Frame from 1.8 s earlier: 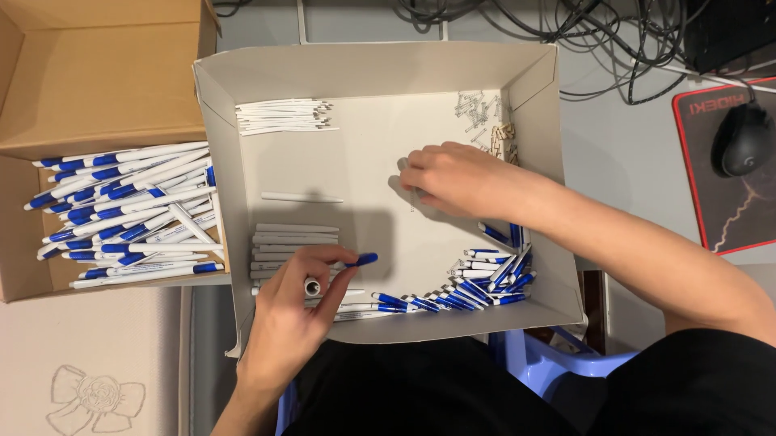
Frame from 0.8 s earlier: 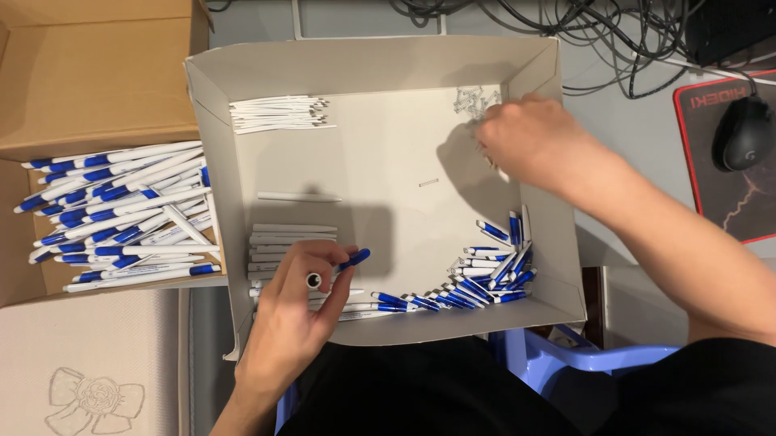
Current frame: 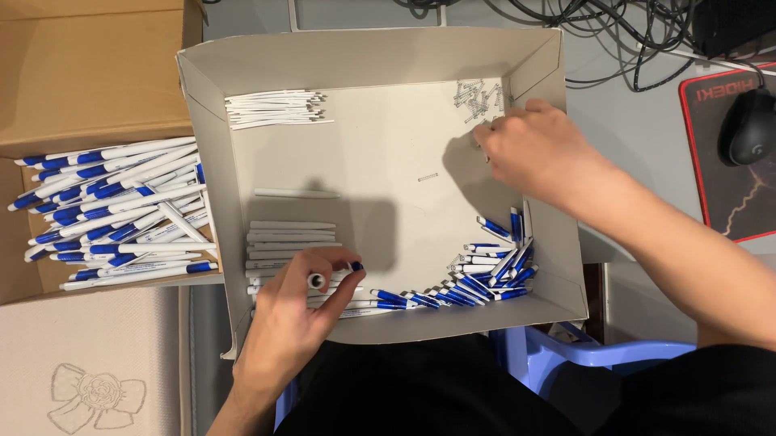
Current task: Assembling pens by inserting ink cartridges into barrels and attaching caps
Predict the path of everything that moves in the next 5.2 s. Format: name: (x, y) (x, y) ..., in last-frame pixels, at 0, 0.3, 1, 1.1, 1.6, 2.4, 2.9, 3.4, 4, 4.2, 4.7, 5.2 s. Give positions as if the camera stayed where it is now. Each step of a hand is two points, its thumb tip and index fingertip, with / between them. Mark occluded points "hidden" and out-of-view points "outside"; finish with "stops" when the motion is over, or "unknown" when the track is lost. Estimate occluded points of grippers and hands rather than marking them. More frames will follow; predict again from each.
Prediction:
white pen barrel: (315, 282) (308, 291) (347, 287) (351, 287) (358, 284) (356, 284) (356, 283) (367, 280) (304, 250) (330, 240) (348, 249) (350, 250)
blue pen cap with white clip: (354, 266) (351, 264) (410, 270) (410, 269) (412, 268) (402, 268) (415, 265) (415, 262) (433, 222) (424, 223) (406, 236) (405, 240)
left hand: (355, 280)/(322, 287) (350, 274)/(319, 296) (410, 281)/(366, 293) (410, 280)/(369, 293) (416, 281)/(375, 298) (400, 278)/(353, 304) (416, 275)/(372, 306) (420, 272)/(378, 306) (312, 260)/(300, 238) (333, 244)/(343, 220) (344, 256)/(355, 233) (348, 254)/(359, 236)
right hand: (512, 156)/(494, 140) (458, 204)/(447, 201) (432, 274)/(429, 267) (430, 276)/(426, 268) (430, 274)/(429, 266) (423, 280)/(422, 274) (417, 285)/(415, 250) (422, 275)/(416, 247) (443, 226)/(425, 212) (429, 232)/(410, 215) (421, 240)/(401, 225) (418, 243)/(398, 227)

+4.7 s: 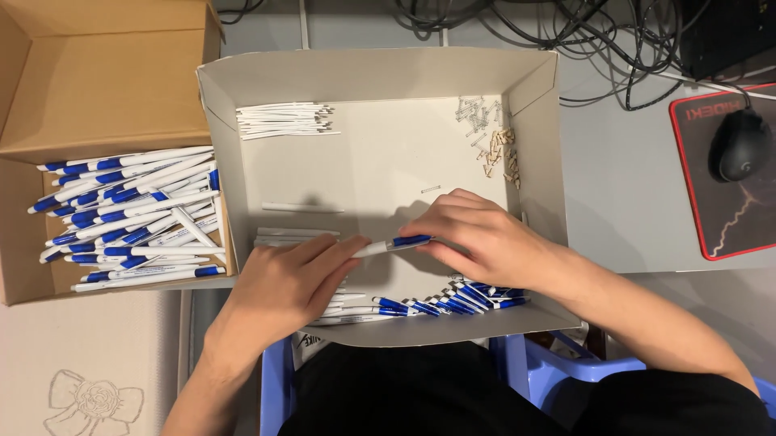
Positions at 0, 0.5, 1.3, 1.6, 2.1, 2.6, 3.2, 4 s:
blue pen cap with white clip: (411, 241) (410, 245) (410, 245) (410, 246) (414, 248) (411, 243) (406, 260) (416, 241)
left hand: (351, 259)/(362, 237) (355, 258)/(366, 241) (354, 260)/(367, 246) (358, 259)/(368, 245) (362, 261)/(384, 250) (346, 255)/(378, 240) (365, 268)/(374, 263) (357, 259)/(379, 242)
right hand: (425, 245)/(406, 230) (422, 248)/(404, 232) (420, 250)/(402, 234) (417, 251)/(401, 235) (418, 252)/(410, 241) (416, 250)/(400, 232) (403, 279)/(400, 253) (414, 256)/(403, 230)

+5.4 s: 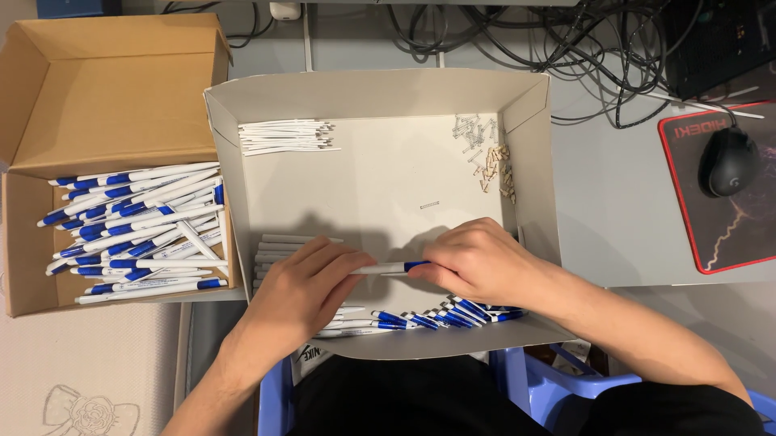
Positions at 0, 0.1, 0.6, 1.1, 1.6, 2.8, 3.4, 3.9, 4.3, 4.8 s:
white pen barrel: (364, 270) (364, 271) (372, 269) (372, 271) (382, 270) hidden hidden hidden hidden hidden
thin white ink cartridge: hidden hidden hidden hidden hidden hidden hidden hidden (310, 152) (326, 166)
left hand: (357, 271)/(377, 262) (353, 272)/(374, 263) (365, 277)/(376, 266) (374, 288)/(378, 273) (365, 283)/(375, 272) (131, 246)/(129, 244) (278, 178)/(280, 167) (279, 156)/(282, 158) (288, 158)/(291, 160) (316, 167)/(306, 168)
right hand: (412, 268)/(439, 273) (408, 269)/(407, 268) (420, 256)/(411, 254) (422, 268)/(403, 263) (420, 271)/(412, 260) (473, 202)/(465, 207) (446, 210)/(436, 194) (446, 210)/(441, 206) stops

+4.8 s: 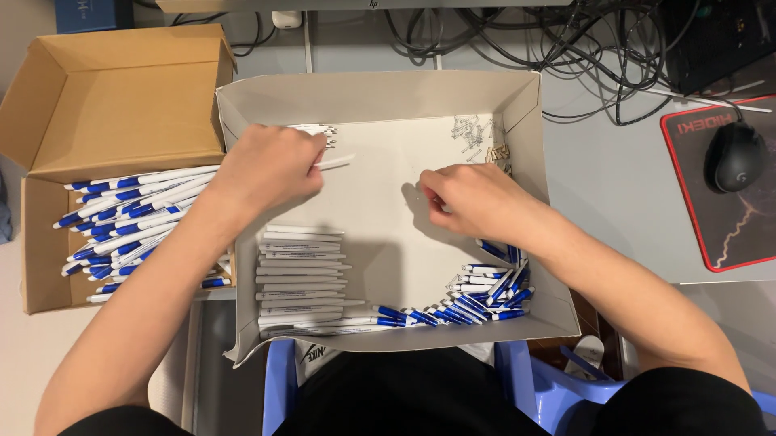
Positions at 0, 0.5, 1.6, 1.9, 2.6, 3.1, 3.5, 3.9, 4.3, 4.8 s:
small metal spring: hidden (424, 187) (406, 192) (408, 187) (411, 177) (414, 170) (413, 163) (411, 165) (410, 167) hidden
white pen barrel: (306, 229) (306, 229) hidden hidden (314, 229) (320, 219) (360, 182) (355, 176) (355, 179) (357, 188)
thin white ink cartridge: (323, 165) (360, 178) (384, 194) (399, 191) (435, 164) (444, 173) (448, 171) (445, 168) (441, 169) (411, 177)
left hand: (312, 165)/(303, 166) (360, 187)/(367, 178) (372, 202)/(384, 214) (392, 201)/(405, 203) (310, 229)/(319, 226) (321, 224)/(320, 217) (337, 195)/(342, 174) (323, 184)/(346, 165) (326, 184)/(349, 170) (331, 194)/(353, 181)
right hand: (438, 203)/(437, 206) (433, 194)/(433, 191) (418, 189)/(410, 198) (408, 184)/(404, 192) (439, 162)/(416, 138) (423, 167)/(412, 168) (428, 168)/(420, 169) (434, 160)/(418, 166) (431, 164)/(418, 168) (433, 172)/(413, 175)

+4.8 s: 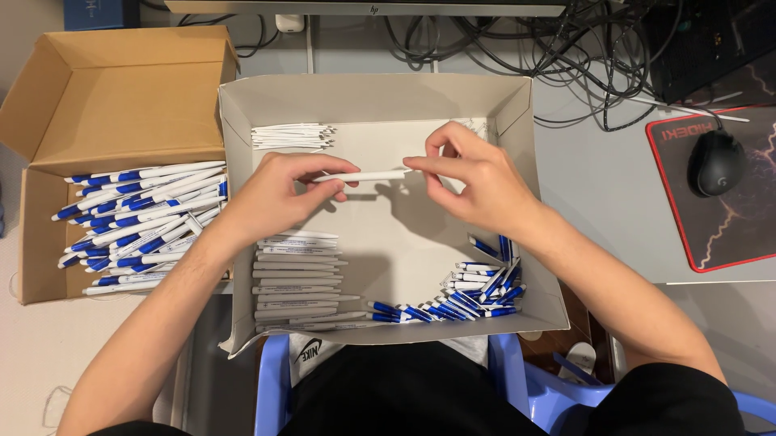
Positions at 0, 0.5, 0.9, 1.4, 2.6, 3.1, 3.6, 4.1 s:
white pen barrel: (359, 177) (367, 195) (358, 190) (344, 182) (355, 168) (351, 171) (362, 181) (370, 191)
blue pen cap with white clip: (484, 247) (484, 247) (484, 247) (483, 250) (372, 185) (369, 187) (380, 199) (386, 205)
left hand: (332, 187)/(354, 175) (349, 205)/(361, 194) (343, 215)/(348, 201) (331, 209)/(340, 207) (368, 198)/(340, 195) (360, 206)/(341, 199) (371, 213)/(353, 207) (376, 225)/(356, 217)
right hand: (430, 166)/(411, 168) (410, 195)/(377, 186) (434, 184)/(417, 170) (474, 240)/(478, 231) (446, 153)/(454, 155) (476, 180)/(473, 173) (428, 192)/(425, 189) (404, 200)/(399, 203)

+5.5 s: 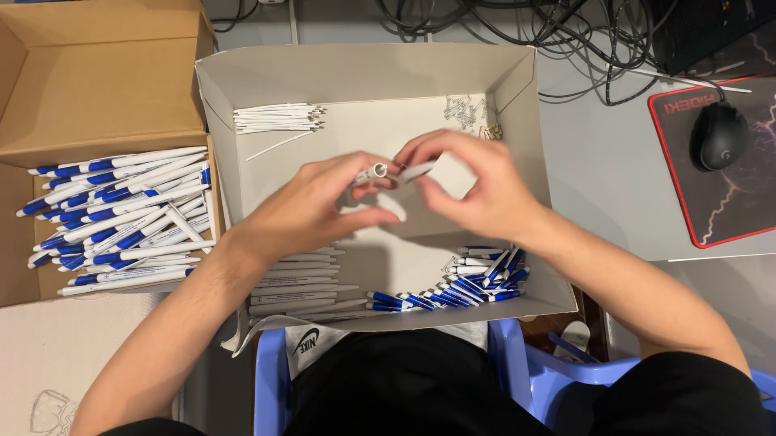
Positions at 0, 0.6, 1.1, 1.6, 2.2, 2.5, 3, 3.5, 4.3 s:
white pen barrel: (370, 174) (384, 193) (381, 200) (380, 200) (380, 200) (381, 205) (379, 211) (368, 215) (368, 215)
blue pen cap with white clip: (416, 172) (440, 188) (434, 196) (432, 199) (430, 199) (428, 201) (429, 207) (418, 212) (416, 211)
left hand: (398, 229)/(380, 195) (377, 201)/(375, 196) (379, 205)/(372, 207) (378, 205)/(371, 209) (380, 206)/(375, 206) (384, 210)/(377, 209) (378, 215)/(378, 213) (391, 220)/(395, 210) (391, 223)/(395, 211)
right hand: (412, 176)/(407, 167) (438, 188)/(424, 182) (430, 198)/(416, 192) (428, 200)/(414, 195) (428, 200)/(412, 194) (427, 203)/(411, 197) (424, 214)/(414, 203) (415, 228)/(412, 208) (422, 209)/(431, 218)

